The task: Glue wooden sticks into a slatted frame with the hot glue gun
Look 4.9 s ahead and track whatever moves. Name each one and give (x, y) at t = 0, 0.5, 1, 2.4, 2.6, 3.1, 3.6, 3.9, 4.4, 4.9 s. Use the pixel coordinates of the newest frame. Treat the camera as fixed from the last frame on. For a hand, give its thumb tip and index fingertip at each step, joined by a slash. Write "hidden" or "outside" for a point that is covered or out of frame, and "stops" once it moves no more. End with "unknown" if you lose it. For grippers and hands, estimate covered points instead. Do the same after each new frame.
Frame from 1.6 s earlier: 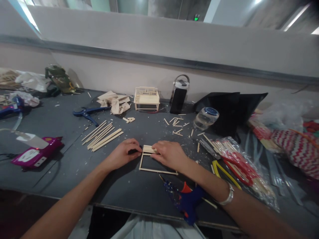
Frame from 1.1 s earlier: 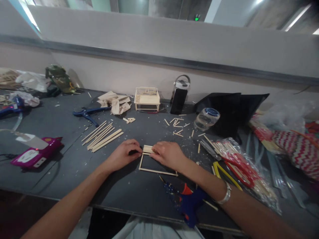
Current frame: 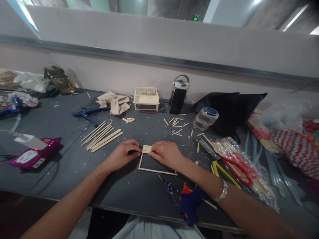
left hand: (140, 152)/(143, 154) (140, 151)/(141, 153) (142, 152)/(142, 155) (141, 157)/(145, 155) (140, 157)/(146, 155) (141, 158)/(147, 155) (142, 155)/(144, 156) (143, 154)/(141, 158) (137, 152)/(140, 155) (140, 147)/(143, 136)
right hand: (150, 152)/(154, 153) (167, 146)/(166, 148) (183, 158)/(177, 159) (182, 157)/(175, 156) (182, 158)/(174, 156) (181, 158)/(173, 156) (183, 154)/(179, 156) (183, 150)/(183, 155) (179, 143)/(177, 145) (169, 152)/(168, 144)

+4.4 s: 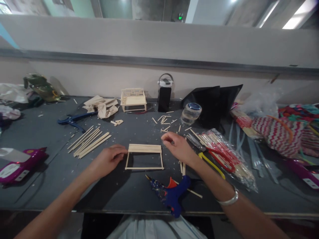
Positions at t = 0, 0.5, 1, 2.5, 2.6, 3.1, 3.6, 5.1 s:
slatted wooden stick frame: (145, 156) (144, 157) (144, 157) (152, 156) stops
long wooden stick: hidden hidden hidden hidden hidden (95, 145) hidden (150, 153)
left hand: (124, 153)/(129, 156) (127, 148)/(130, 137) (135, 152)/(136, 133) (130, 160)/(130, 147) (128, 157)/(128, 152) (105, 149)/(102, 158) unknown
right hand: (165, 140)/(163, 142) (156, 149)/(154, 142) (154, 153)/(151, 140) (168, 142)/(164, 137) (170, 140)/(165, 137) (173, 134)/(177, 141) (179, 131)/(176, 131) (163, 150)/(162, 152)

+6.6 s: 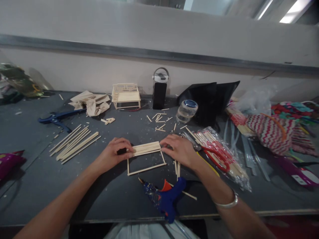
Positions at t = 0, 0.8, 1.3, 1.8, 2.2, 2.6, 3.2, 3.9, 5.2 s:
left hand: (134, 154)/(133, 153) (134, 154)/(134, 153) (128, 146)/(131, 146) (134, 157)/(133, 147) (133, 152)/(134, 145) (133, 151)/(134, 142) (133, 151)/(135, 145) (133, 152)/(141, 141) (132, 150)/(138, 148)
right hand: (162, 148)/(161, 147) (159, 149)/(157, 146) (161, 145)/(159, 142) (164, 143)/(161, 141) (164, 143)/(160, 141) (153, 150)/(152, 141) (154, 149)/(155, 148) (152, 155)/(147, 145) (155, 156)/(146, 150)

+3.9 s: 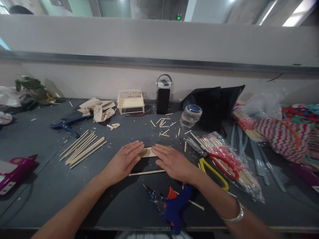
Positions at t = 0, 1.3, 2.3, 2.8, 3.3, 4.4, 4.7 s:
blue hot glue gun: (171, 205) (171, 205) (171, 205) (171, 205) (171, 205) (170, 209) (182, 187)
left hand: (138, 158)/(145, 147) (137, 155)/(142, 153) (116, 140)/(115, 144) (136, 155)/(139, 150) (137, 156)/(141, 155) (102, 147)/(102, 150) (103, 147)/(102, 148)
right hand: (157, 161)/(151, 150) (159, 162)/(151, 156) (171, 141)/(173, 148) (167, 156)/(153, 151) (166, 160)/(154, 155) (186, 212)/(168, 194) (185, 189)/(176, 176)

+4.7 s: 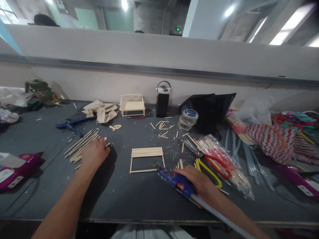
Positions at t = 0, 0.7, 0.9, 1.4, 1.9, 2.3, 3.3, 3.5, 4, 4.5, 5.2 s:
blue hot glue gun: (179, 183) (186, 150) (183, 153) (184, 153) (183, 152) (183, 152) (183, 152) (183, 152) (184, 153) (177, 151) (147, 154)
long wooden stick: (95, 155) (115, 131) (114, 135) (116, 139) (117, 139) (116, 139) (116, 138) (116, 139) (116, 139) (115, 139) (113, 140)
left hand: (106, 146)/(105, 147) (119, 134)/(120, 128) (120, 136)/(122, 132) (121, 139)/(122, 138) stops
right hand: (182, 185)/(174, 173) (184, 151)/(181, 160) (183, 156)/(184, 167) (182, 155)/(186, 166) (182, 154)/(188, 166) (182, 154)/(188, 164) (182, 155)/(189, 166) (182, 155)/(189, 166) (183, 157)/(191, 168) (177, 155)/(177, 168) (145, 157)/(154, 169)

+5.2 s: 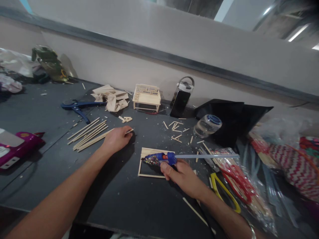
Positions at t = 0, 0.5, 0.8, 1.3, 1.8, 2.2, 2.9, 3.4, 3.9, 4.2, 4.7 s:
blue hot glue gun: (162, 159) (162, 158) (162, 158) (162, 158) (162, 158) (162, 158) (163, 158) (165, 157) (193, 170) (207, 172) (202, 170)
long wooden stick: (124, 134) (124, 134) (124, 134) (124, 134) (124, 134) (124, 134) (123, 134) (123, 134) (123, 133) (138, 135) (141, 128)
left hand: (131, 133)/(132, 132) (131, 133)/(131, 132) (131, 133)/(131, 132) (131, 133)/(131, 132) (131, 134)/(131, 132) (131, 134)/(131, 131) (131, 133)/(131, 132) (131, 133)/(131, 132) (132, 134)/(132, 131) (144, 136)/(145, 138) (149, 128)/(146, 134)
right hand: (161, 162)/(168, 178) (160, 161)/(167, 175) (160, 161)/(166, 175) (160, 161)/(161, 172) (160, 162)/(161, 173) (160, 162)/(159, 172) (160, 161)/(162, 173) (163, 161)/(166, 174) (185, 176)/(188, 170) (210, 180)/(209, 173) (206, 179)/(204, 172)

